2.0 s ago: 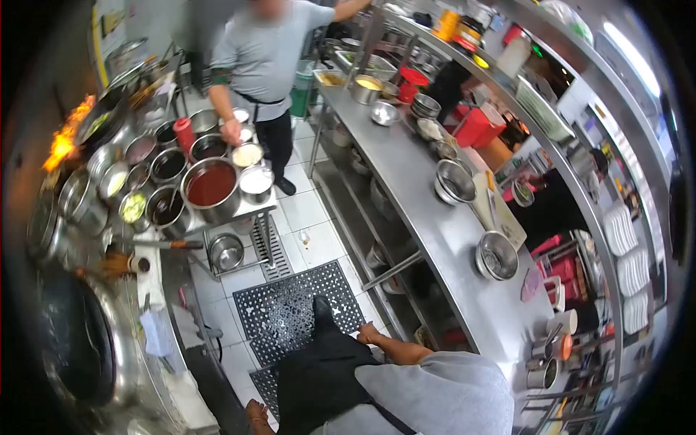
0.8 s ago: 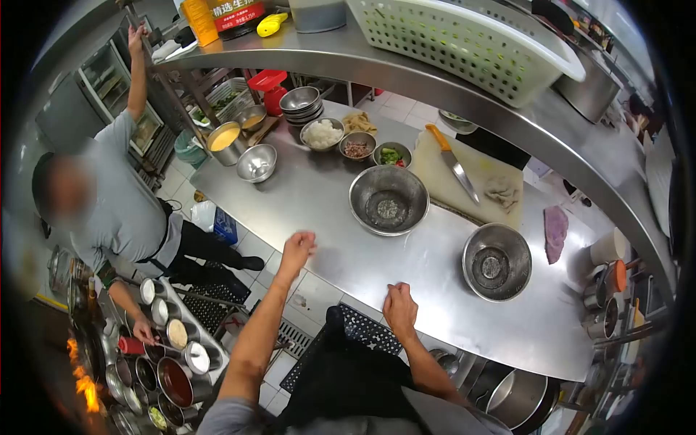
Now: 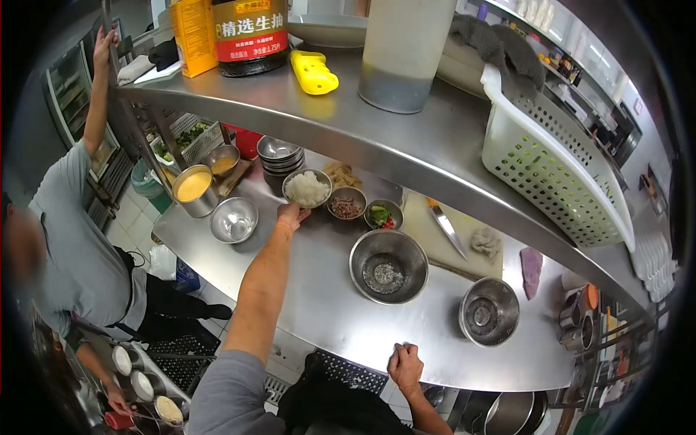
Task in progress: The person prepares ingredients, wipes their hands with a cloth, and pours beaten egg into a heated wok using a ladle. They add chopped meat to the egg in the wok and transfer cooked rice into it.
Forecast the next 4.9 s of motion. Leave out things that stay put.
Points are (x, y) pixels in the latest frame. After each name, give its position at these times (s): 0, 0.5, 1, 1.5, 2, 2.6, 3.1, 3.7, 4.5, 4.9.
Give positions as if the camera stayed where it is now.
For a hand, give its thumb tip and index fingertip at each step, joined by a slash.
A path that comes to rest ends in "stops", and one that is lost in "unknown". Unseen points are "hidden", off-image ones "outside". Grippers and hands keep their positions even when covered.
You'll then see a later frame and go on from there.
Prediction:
steel bowl of cooked rice: (307, 188) (295, 286) (297, 431) outside outside outside outside outside outside outside
small metal spoon: hidden hidden hidden hidden hidden hidden hidden (164, 414) outside (193, 422)
left hand: (300, 202)/(301, 200) (283, 305)/(282, 304) outside outside outside outside outside outside outside outside
right hand: (397, 353)/(398, 347) (398, 353)/(398, 347) (324, 424)/(319, 422) outside outside outside outside (146, 395)/(149, 391) outside (182, 405)/(187, 407)

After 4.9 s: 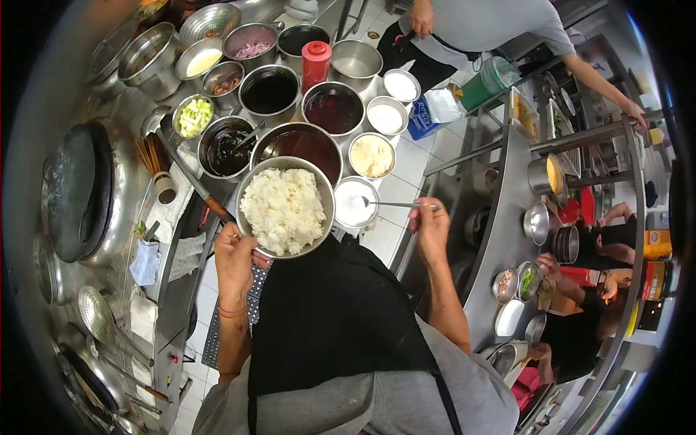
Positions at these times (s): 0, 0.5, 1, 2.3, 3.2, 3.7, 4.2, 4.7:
steel bowl of cooked rice: (285, 208) (298, 235) (281, 238) (315, 216) (330, 211) (333, 201) (350, 146) (269, 225)
small metal spoon: (389, 203) (410, 193) (366, 206) (398, 163) (398, 125) (404, 123) (439, 120) (394, 195)
left hand: (253, 236)/(249, 236) (266, 256)/(262, 257) (242, 261)/(240, 262) (262, 244)/(261, 243) (268, 232)/(268, 228) (271, 224)/(269, 222) (306, 169)/(304, 169) (244, 254)/(244, 247)
right hand: (425, 200)/(417, 203) (441, 198)/(435, 200) (387, 204)/(386, 203) (431, 166)/(426, 166) (410, 127)/(408, 126) (430, 132)/(427, 131) (463, 127)/(455, 125) (413, 192)/(411, 190)

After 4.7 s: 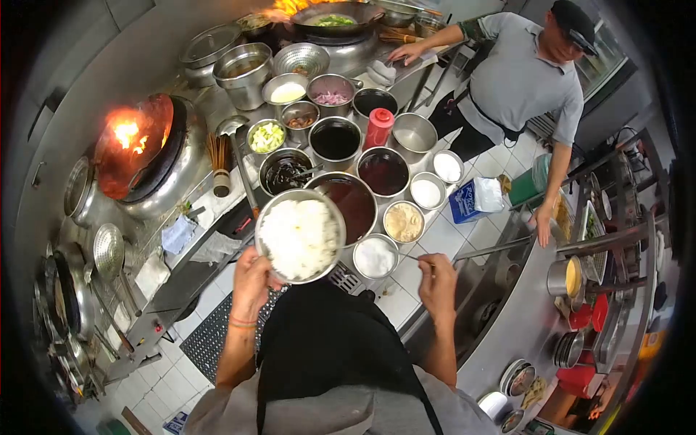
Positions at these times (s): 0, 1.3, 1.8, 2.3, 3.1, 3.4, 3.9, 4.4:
steel bowl of cooked rice: (300, 236) (101, 246) hidden hidden hidden hidden (106, 240) (106, 240)
left hand: (269, 260)/(271, 255) (114, 262)/(113, 258) unknown
right hand: (426, 259)/(425, 257) (341, 303)/(351, 293) unknown

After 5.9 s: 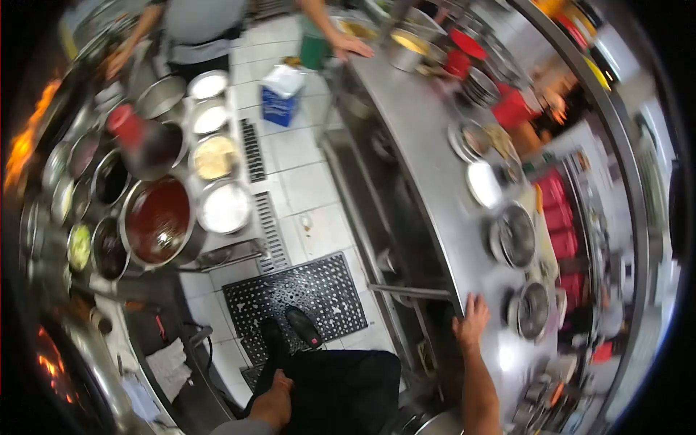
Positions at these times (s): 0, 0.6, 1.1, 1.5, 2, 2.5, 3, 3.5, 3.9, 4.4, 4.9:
left hand: (282, 383)/(286, 377) (288, 376)/(289, 371) (296, 373)/(295, 370) (302, 374)/(300, 371) (312, 373)/(310, 372) (309, 332)/(306, 331) (276, 334)/(271, 333) (301, 333)/(302, 340) (282, 326)/(284, 330) (246, 352)/(248, 354) (249, 351)/(253, 352)

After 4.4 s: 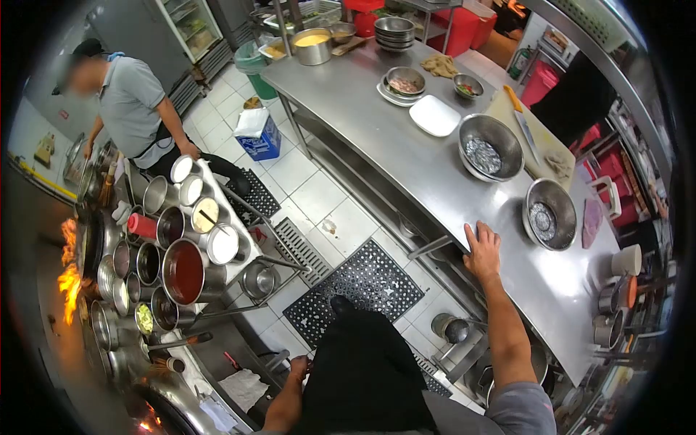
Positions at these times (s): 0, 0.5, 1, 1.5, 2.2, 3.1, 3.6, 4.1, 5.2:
large black wok: (152, 415) (152, 415) (152, 415) (152, 415) (152, 415) (152, 415) (152, 415) (152, 415) (165, 434)
left hand: (306, 355)/(309, 357) (307, 353)/(312, 353) (321, 369)/(329, 371) (352, 397)/(354, 396) (358, 403)/(363, 402) (360, 402)/(360, 402) (353, 386)/(356, 386) (345, 404)/(345, 406) (158, 429)/(163, 432)
right hand: (468, 257)/(468, 226) (469, 258)/(470, 226) (474, 257)/(472, 223) (451, 243)/(444, 222) (275, 346)/(240, 334) (219, 386)/(192, 382) (242, 373)/(240, 370) (254, 356)/(250, 348) (206, 342)/(183, 334)

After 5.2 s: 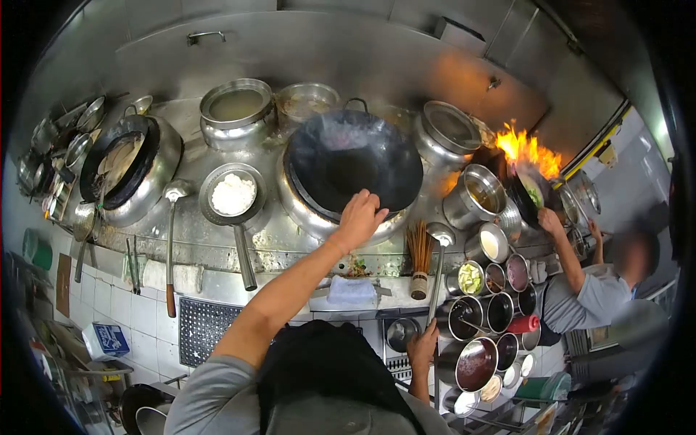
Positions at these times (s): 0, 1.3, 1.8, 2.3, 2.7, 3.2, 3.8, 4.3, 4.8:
long steel ladle with wooden handle: (438, 277) (435, 278) (452, 247) (395, 219) (407, 186) (386, 177) (423, 226) (444, 231) (448, 278)
left hand: (383, 209)/(375, 208) (386, 210)/(373, 216) (377, 214)/(367, 220) (381, 234)/(373, 218) (198, 422)/(208, 403) (173, 422)/(169, 396) (189, 431)/(180, 398) (221, 433)/(210, 408) (274, 269)/(278, 275)
right hand: (417, 335)/(437, 319) (415, 333)/(433, 315) (428, 316)/(438, 304) (415, 252)/(412, 257) (403, 226)/(404, 232) (394, 215)/(394, 212) (429, 292)/(436, 269) (430, 310)/(445, 292) (433, 328)/(444, 315)

